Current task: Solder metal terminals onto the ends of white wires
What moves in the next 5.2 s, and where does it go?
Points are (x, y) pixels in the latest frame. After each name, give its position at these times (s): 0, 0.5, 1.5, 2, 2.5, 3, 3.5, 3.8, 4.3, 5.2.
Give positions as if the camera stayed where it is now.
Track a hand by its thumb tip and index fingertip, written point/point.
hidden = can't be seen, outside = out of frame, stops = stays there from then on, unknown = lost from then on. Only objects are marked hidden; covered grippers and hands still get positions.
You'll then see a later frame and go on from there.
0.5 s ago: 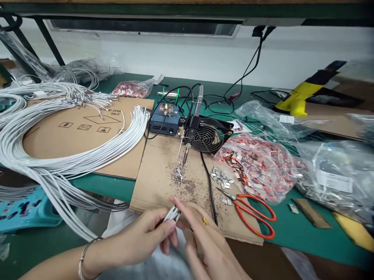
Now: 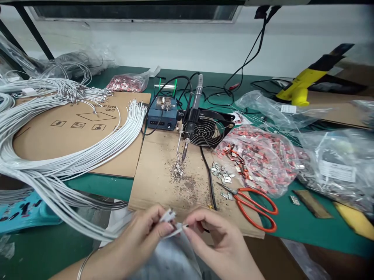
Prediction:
bunch of white wires: (167, 218) (160, 229) (154, 224) (152, 223) (147, 213) (152, 215) (148, 214) (155, 212) (150, 213) (147, 178)
left hand: (167, 218)/(169, 228) (171, 230)/(177, 236) (174, 219)/(172, 225) (168, 226)/(161, 247) (174, 224)/(171, 232) (174, 220)/(166, 227) (172, 218)/(169, 225) (177, 216)/(168, 224) (176, 220)/(170, 224) unknown
right hand: (187, 223)/(184, 230) (185, 226)/(176, 231) (176, 218)/(177, 222) (175, 229)/(176, 236) (183, 214)/(183, 210) (171, 213)/(180, 220) (170, 213)/(174, 215) (174, 208)/(179, 219) (181, 211)/(179, 211) (227, 151)/(227, 153)

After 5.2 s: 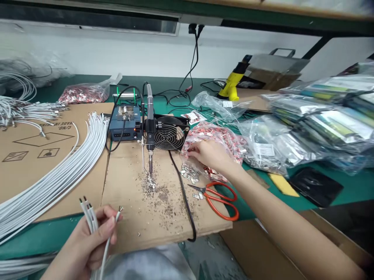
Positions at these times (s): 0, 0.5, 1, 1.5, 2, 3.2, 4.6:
bunch of white wires: (111, 211) (109, 192) (130, 172) stops
small red and metal terminal: hidden (188, 160) (155, 179) (154, 176) stops
right hand: (191, 152)/(192, 153) (190, 157)/(194, 156) (153, 176)/(157, 179) (153, 176)/(155, 177) stops

